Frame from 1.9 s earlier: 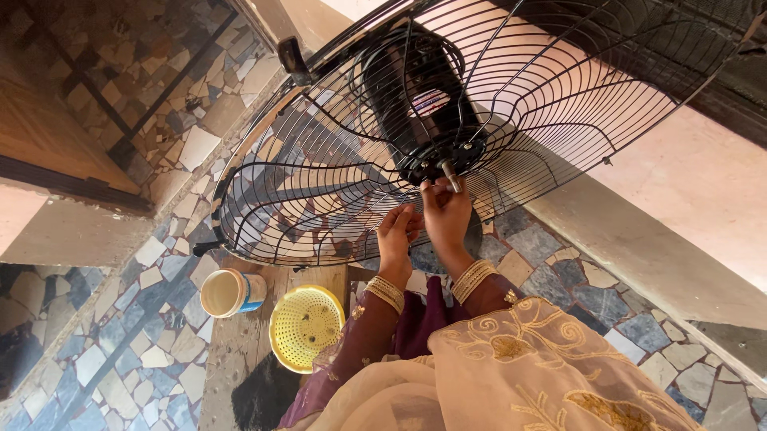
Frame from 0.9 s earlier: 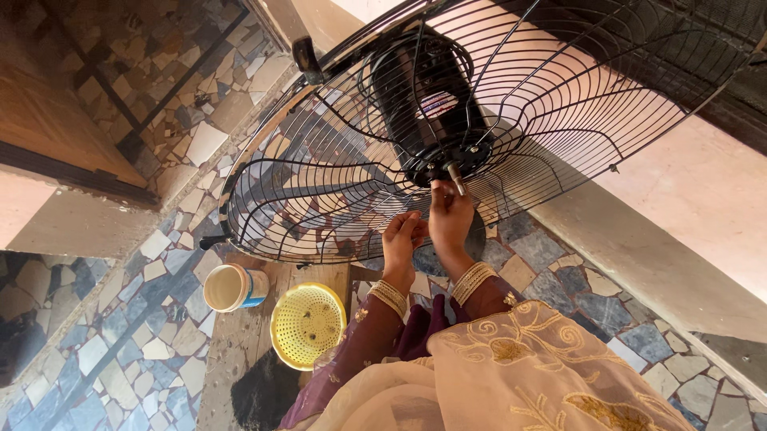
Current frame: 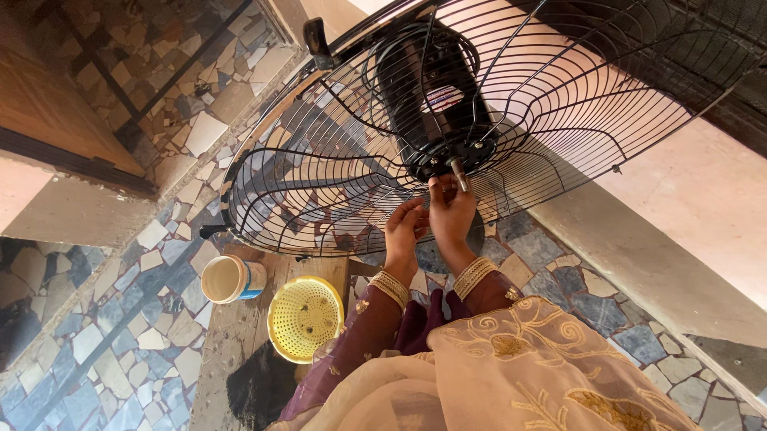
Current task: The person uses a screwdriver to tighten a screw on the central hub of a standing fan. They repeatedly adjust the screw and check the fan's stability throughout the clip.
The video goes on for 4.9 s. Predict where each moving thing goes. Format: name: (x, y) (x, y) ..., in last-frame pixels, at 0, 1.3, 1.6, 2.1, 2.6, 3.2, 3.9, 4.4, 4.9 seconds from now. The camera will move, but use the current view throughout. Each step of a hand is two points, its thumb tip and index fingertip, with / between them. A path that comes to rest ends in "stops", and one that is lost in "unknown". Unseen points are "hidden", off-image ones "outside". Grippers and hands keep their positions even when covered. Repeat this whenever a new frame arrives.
small metal screw: hidden hidden hidden hidden hidden (363, 304) (497, 183) (495, 175) (493, 177)
left hand: (417, 210)/(422, 202) (330, 319)/(329, 314) (321, 311)/(320, 307) (320, 305)/(320, 304) (321, 306)/(319, 306) (359, 305)/(354, 298) (515, 266)/(518, 252) (500, 254)/(505, 237) (497, 239)/(502, 222)
right hand: (433, 181)/(447, 169) (370, 294)/(371, 301) (375, 323)/(375, 318) (410, 341)/(411, 340) (382, 329)/(383, 325) (373, 309)/(370, 298) (503, 186)/(503, 180) (497, 180)/(500, 177) (496, 180)/(500, 177)

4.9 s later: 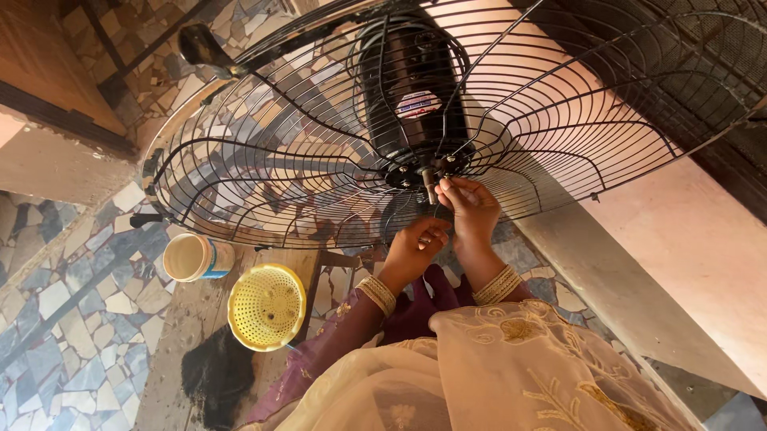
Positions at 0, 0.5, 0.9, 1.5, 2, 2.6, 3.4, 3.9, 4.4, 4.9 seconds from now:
left hand: (440, 241)/(447, 225) (443, 241)/(449, 228) (441, 240)/(447, 228) (439, 200)/(441, 200) (441, 188)/(445, 192) (441, 190)/(444, 191) (440, 187)/(443, 185) (445, 187)/(445, 185) (452, 190)/(447, 185) (452, 189)/(446, 190)

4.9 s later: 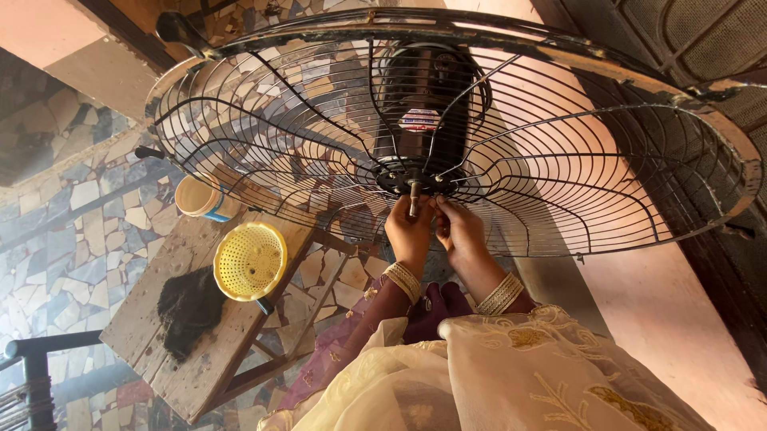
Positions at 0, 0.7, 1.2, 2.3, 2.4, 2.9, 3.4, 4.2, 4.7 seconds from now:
left hand: (431, 202)/(427, 202) (425, 195)/(425, 195) (422, 196)/(419, 194) (429, 199)/(419, 201) (430, 200)/(420, 200) (428, 198)/(421, 195) (422, 201)/(420, 194) (410, 215)/(411, 211) (414, 220)/(417, 217)
right hand: (440, 200)/(437, 205) (445, 215)/(440, 216) (445, 214)/(439, 214) (436, 200)/(428, 205) (437, 200)/(432, 204) (438, 201)/(435, 202) (433, 206)/(433, 201) (427, 196)/(434, 194) (439, 196)/(440, 195)

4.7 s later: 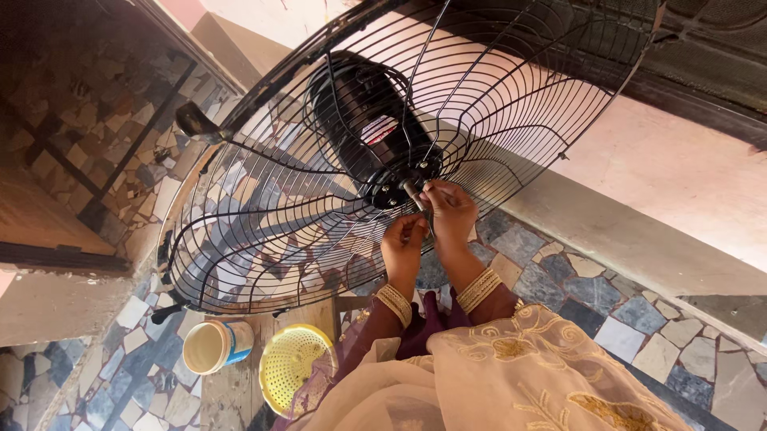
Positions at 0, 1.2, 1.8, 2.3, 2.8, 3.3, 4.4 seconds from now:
left hand: (422, 222)/(423, 218) (420, 224)/(422, 221) (419, 227)/(422, 225) (423, 234)/(425, 230) (413, 223)/(417, 220) (418, 227)/(423, 226) (426, 230)/(431, 236)

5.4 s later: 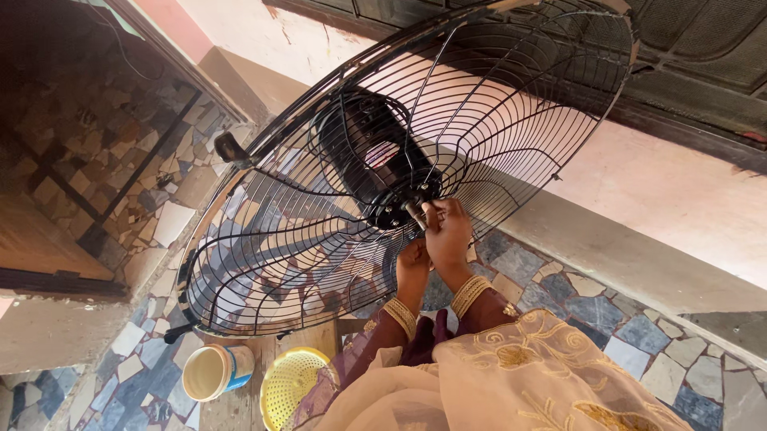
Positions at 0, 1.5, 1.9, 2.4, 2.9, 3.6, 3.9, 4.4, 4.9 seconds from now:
left hand: (431, 245)/(436, 245) (420, 248)/(428, 252) (419, 248)/(426, 250) (399, 237)/(406, 231) (400, 243)/(406, 238) (402, 243)/(408, 237) (404, 246)/(410, 242) (398, 254)/(405, 249) (407, 288)/(414, 283)
right hand: (427, 205)/(435, 208) (413, 202)/(416, 202) (416, 199)/(407, 205) (411, 209)/(419, 210) (412, 214)/(420, 217) (415, 205)/(418, 210) (423, 202)/(417, 202) (409, 195)/(414, 194) (426, 201)/(425, 204)

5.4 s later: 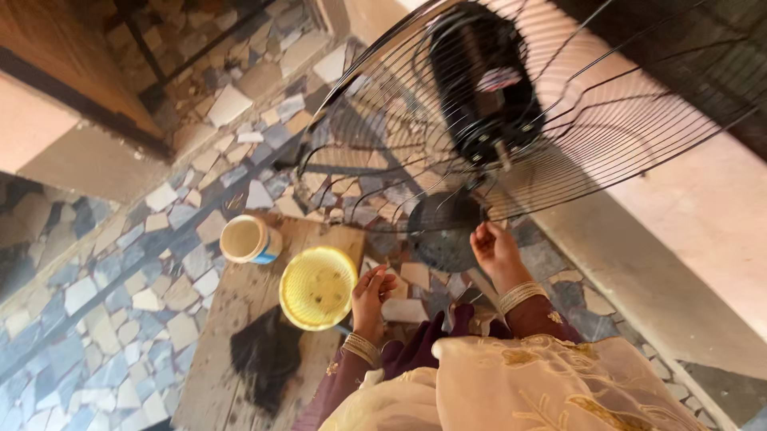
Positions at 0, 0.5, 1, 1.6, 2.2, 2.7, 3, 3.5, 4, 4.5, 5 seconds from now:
black-handled screwdriver: (342, 329) (342, 329) (336, 312) (299, 334) (435, 284) (468, 246) (512, 246) (515, 246) (523, 250) (520, 246) (511, 247)
left hand: (381, 273)/(385, 268) (339, 328)/(340, 325) (348, 320)/(346, 316) (334, 358)/(326, 346) (437, 320)/(437, 303) (465, 244)/(457, 237) (491, 239)/(486, 230) (490, 241)/(487, 234) (491, 244)/(488, 238) (493, 244)/(492, 236) (314, 187)/(243, 198)
right hand: (487, 221)/(486, 227) (359, 317)/(360, 323) (387, 329)/(389, 335) (369, 320)/(373, 324) (431, 302)/(436, 291) (466, 272)/(458, 280) (486, 278)/(479, 281) (488, 281)/(482, 285) (492, 280)/(485, 277) (490, 275)/(485, 273) (484, 275)/(485, 272)

